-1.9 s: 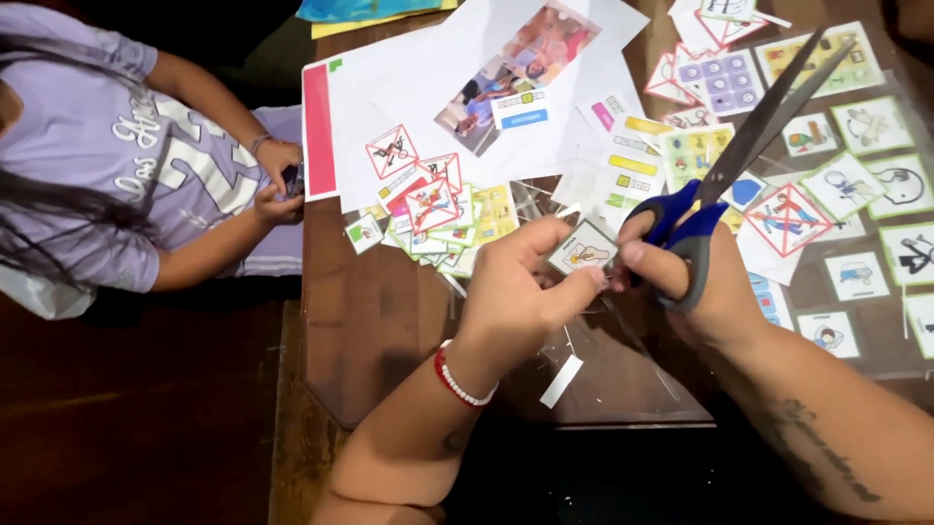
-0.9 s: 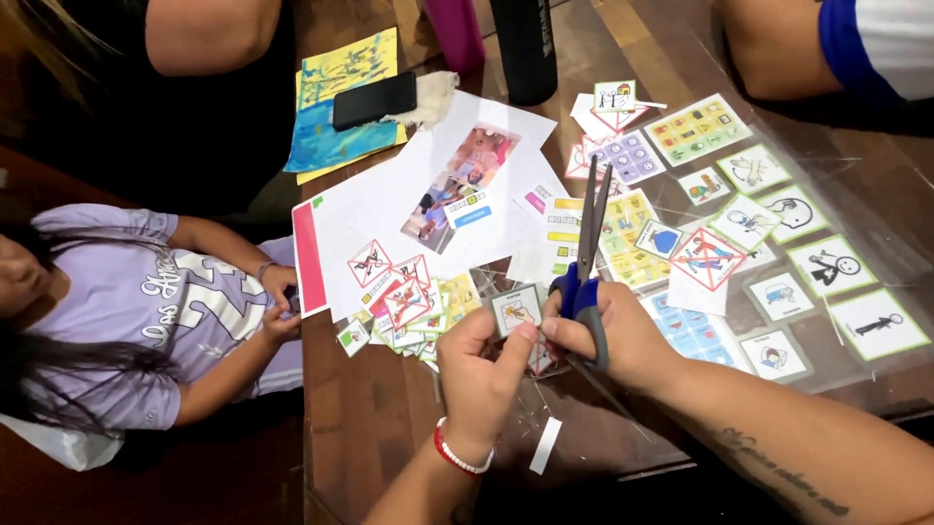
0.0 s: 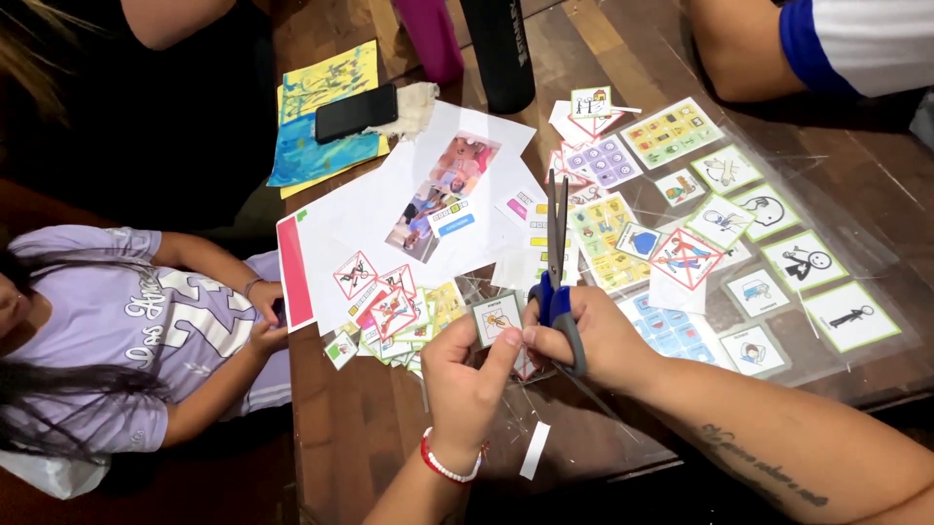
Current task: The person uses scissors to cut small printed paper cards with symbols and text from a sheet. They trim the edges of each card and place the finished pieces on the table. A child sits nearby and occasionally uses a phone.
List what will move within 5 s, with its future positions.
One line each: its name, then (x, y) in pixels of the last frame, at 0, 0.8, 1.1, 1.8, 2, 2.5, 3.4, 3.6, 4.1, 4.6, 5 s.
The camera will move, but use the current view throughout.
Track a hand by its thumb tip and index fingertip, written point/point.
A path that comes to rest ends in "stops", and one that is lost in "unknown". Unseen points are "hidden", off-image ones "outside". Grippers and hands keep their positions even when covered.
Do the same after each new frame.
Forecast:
blue and gray scissors: (556, 274) (520, 311) (503, 334) (505, 335) (504, 335) (505, 328) (512, 328) stops
small laminated green-bordered symbol card: (498, 319) (450, 312) (443, 311) (456, 311) (456, 311) (453, 308) (450, 309) (455, 310) (441, 316) (451, 329) (451, 328)
left hand: (514, 331)/(515, 325) (473, 314)/(481, 339) (459, 318)/(471, 344) (462, 322)/(468, 339) (460, 320)/(467, 336) (459, 318)/(463, 328) (457, 319)/(462, 325) (458, 323)/(462, 330) (456, 325)/(456, 323) (458, 332)/(474, 360) (456, 331)/(470, 361)
right hand: (517, 334)/(534, 351) (522, 371)/(494, 363) (505, 403)/(500, 392) (500, 406)/(513, 395) (500, 400)/(510, 391) (503, 398)/(523, 397) (504, 393)/(538, 403) (505, 388)/(540, 403) (503, 408)/(508, 390) (506, 398)/(522, 381) (509, 397)/(527, 384)

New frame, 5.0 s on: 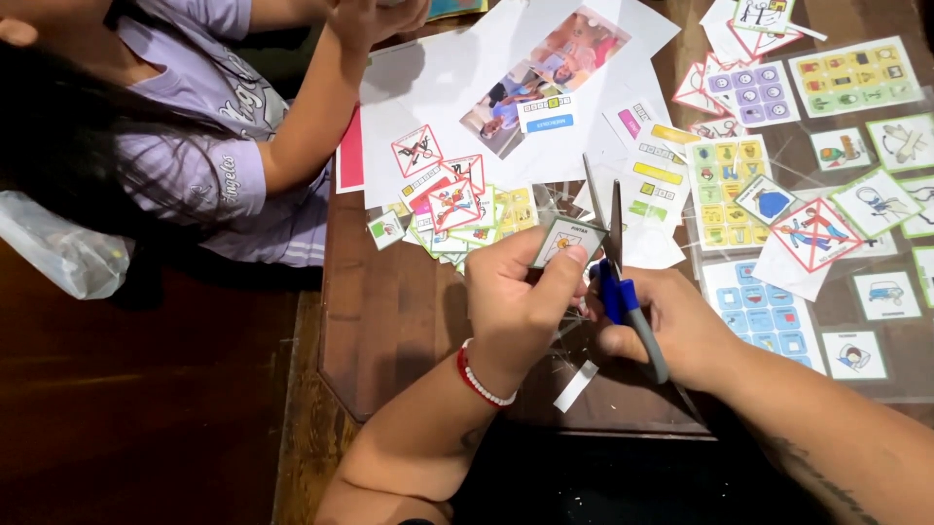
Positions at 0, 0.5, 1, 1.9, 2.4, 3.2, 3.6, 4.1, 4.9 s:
blue and gray scissors: (614, 265) (614, 265) (612, 267) (621, 242) (614, 247) (620, 250) (620, 251) (663, 229) (696, 222)
small laminated green-bordered symbol card: (569, 245) (569, 246) (567, 249) (565, 233) (573, 217) (572, 209) (574, 211) (578, 224) (599, 255)
left hand: (575, 251)/(580, 289) (580, 251)/(580, 293) (574, 252)/(575, 291) (574, 235)/(547, 234) (588, 229)/(593, 243) (581, 217)/(581, 258) (585, 219)/(577, 262) (587, 230)/(591, 253) (609, 256)/(624, 262)
right hand: (593, 337)/(602, 325) (594, 335)/(600, 327) (588, 341)/(597, 326) (588, 300)/(597, 305) (589, 315)/(599, 312) (588, 315)/(598, 310) (587, 312)/(599, 309) (605, 286)/(616, 307) (630, 266)/(623, 275)

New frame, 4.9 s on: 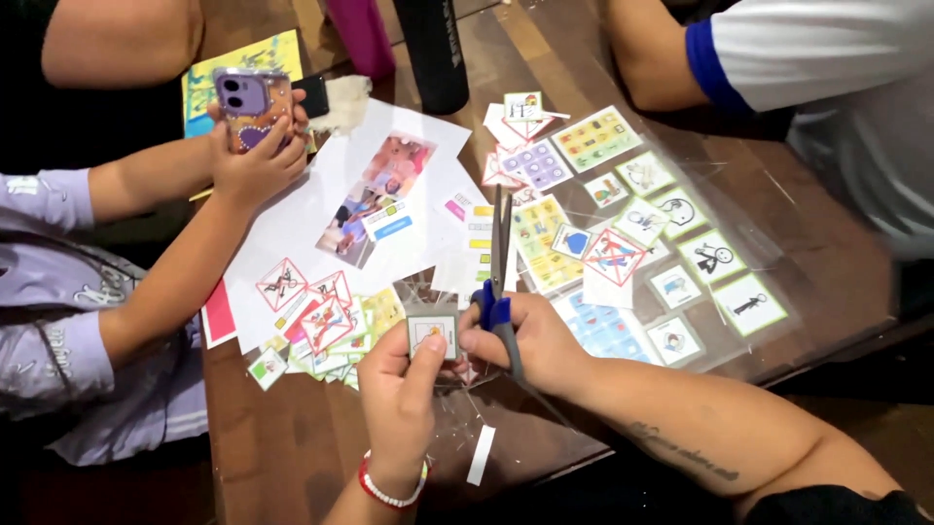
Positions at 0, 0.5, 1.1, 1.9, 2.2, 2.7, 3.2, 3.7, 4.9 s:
blue and gray scissors: (496, 284) (507, 263) (503, 264) (513, 263) (518, 261) (511, 268) (507, 271) (510, 271) (514, 267)
small laminated green-bordered symbol card: (432, 335) (444, 330) (446, 333) (451, 332) (441, 337) (441, 331) (440, 328) stops
left hand: (437, 335)/(455, 334) (452, 333)/(462, 331) (456, 332)/(469, 333) (460, 335)/(471, 332) (448, 339)/(459, 335) (449, 335)/(456, 339) (447, 331)/(456, 340) (445, 324)/(458, 331) (451, 324)/(460, 341)
right hand: (458, 337)/(460, 344) (467, 319)/(475, 337) (468, 318)/(478, 341) (471, 318)/(483, 339) (474, 313)/(486, 338) (469, 321)/(480, 342) (469, 324)/(473, 340) (470, 321)/(476, 338) (471, 320)/(466, 318)

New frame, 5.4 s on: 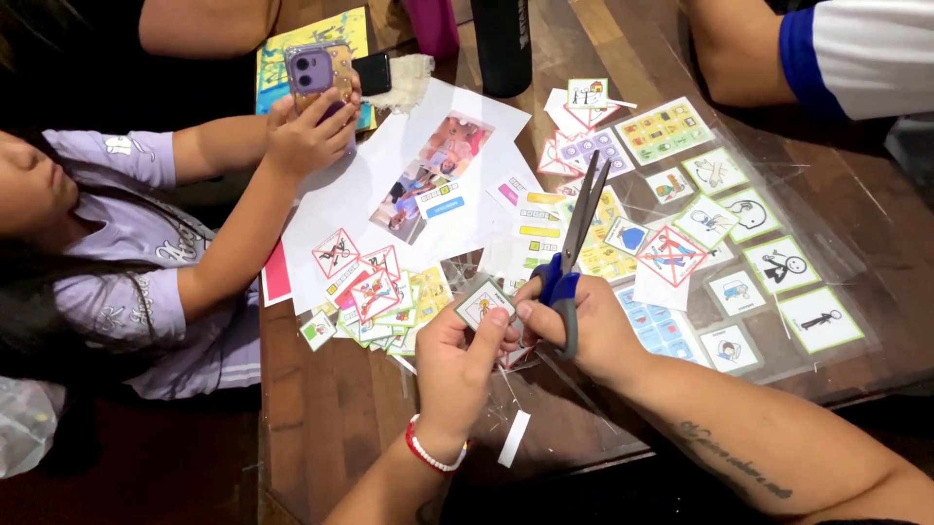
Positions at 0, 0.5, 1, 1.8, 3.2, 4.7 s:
blue and gray scissors: (568, 258) (565, 260) (565, 256) (556, 257) (487, 306) (477, 317)
small laminated green-bordered symbol card: (485, 306) (487, 308) (490, 306) (480, 309) (502, 315) (502, 318)
left hand: (500, 310)/(509, 324) (502, 311)/(509, 329) (506, 309)/(510, 321) (490, 310)/(504, 330) (514, 316)/(529, 312) (513, 319)/(527, 311)
right hand: (518, 307)/(519, 317) (518, 309)/(521, 320) (520, 304)/(523, 316) (516, 306)/(519, 316) (492, 367)/(506, 374) (494, 383)/(498, 391)

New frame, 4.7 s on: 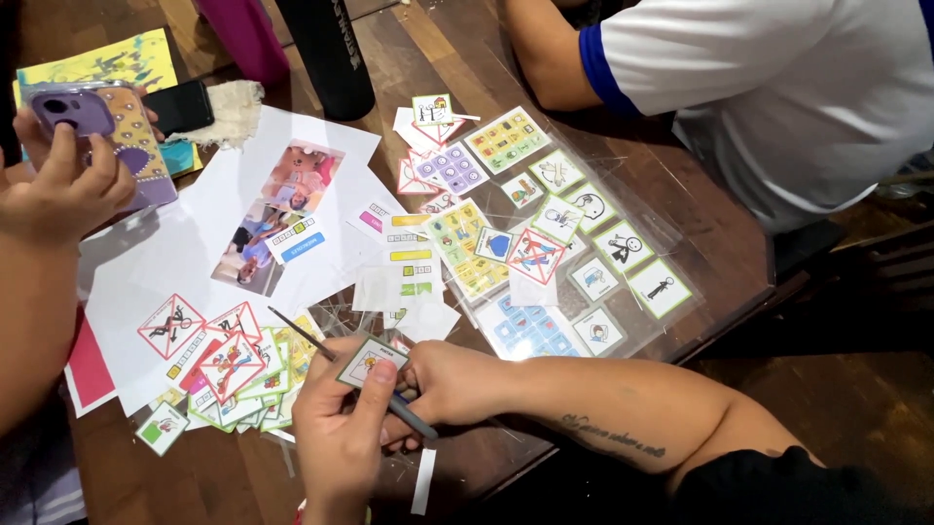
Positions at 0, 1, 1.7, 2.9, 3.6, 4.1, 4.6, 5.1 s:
blue and gray scissors: (347, 367) (344, 360) (353, 367) (367, 361) (367, 360) (366, 360) (367, 358) (353, 361)
small laminated green-bordered symbol card: (372, 365) (379, 364) (394, 364) (404, 361) (406, 363) (410, 362) (409, 360) (400, 365)
left hand: (383, 363)/(398, 349) (391, 362)/(409, 370) (406, 366)/(413, 363) (414, 360)/(424, 351) (419, 361)/(427, 352) (424, 360)/(434, 351) (422, 359)/(430, 347) (412, 358)/(409, 334)
right hand: (379, 437)/(386, 443) (372, 428)/(396, 438) (365, 447)/(345, 413) (389, 440)/(348, 360) (392, 432)/(367, 405) (393, 433)/(375, 408) (392, 431)/(377, 416) (392, 430)/(373, 406)

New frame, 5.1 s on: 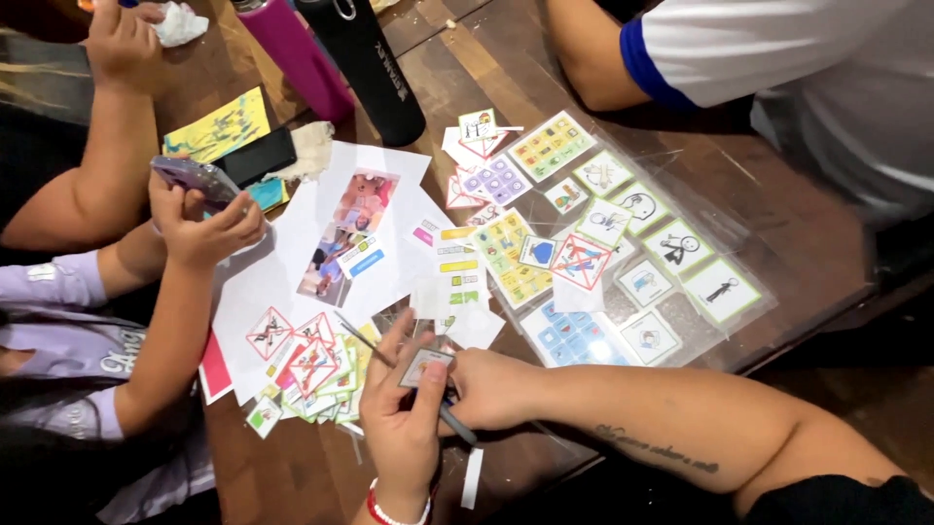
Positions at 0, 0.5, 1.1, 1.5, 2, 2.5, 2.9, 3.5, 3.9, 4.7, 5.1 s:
blue and gray scissors: (394, 365) (430, 321) (458, 286) (456, 287) (456, 283) (451, 283) (451, 281) (452, 279) (449, 283) (410, 360) (413, 356)
small laminated green-bordered symbol card: (428, 369) (378, 379) (389, 366) (388, 366) (408, 372) (411, 374) (411, 374) (411, 368) (393, 360) (345, 357) (352, 361)
left hand: (436, 363)/(437, 340) (387, 371)/(397, 364) (402, 365)/(418, 363) (405, 367)/(421, 368) (421, 374)/(434, 374) (423, 372)/(430, 350) (423, 372)/(441, 366) (421, 366)/(440, 388) (404, 358)/(423, 376) (362, 352)/(375, 376) (367, 357)/(381, 383)
right hand: (426, 426)/(414, 404) (415, 384)/(407, 360) (422, 358)/(415, 340) (419, 357)/(412, 342) (420, 353)/(413, 340) (421, 353)/(414, 345) (420, 353)/(413, 347) (423, 347)/(420, 341) (422, 352)/(420, 342) (404, 426)/(419, 415) (407, 425)/(429, 418)

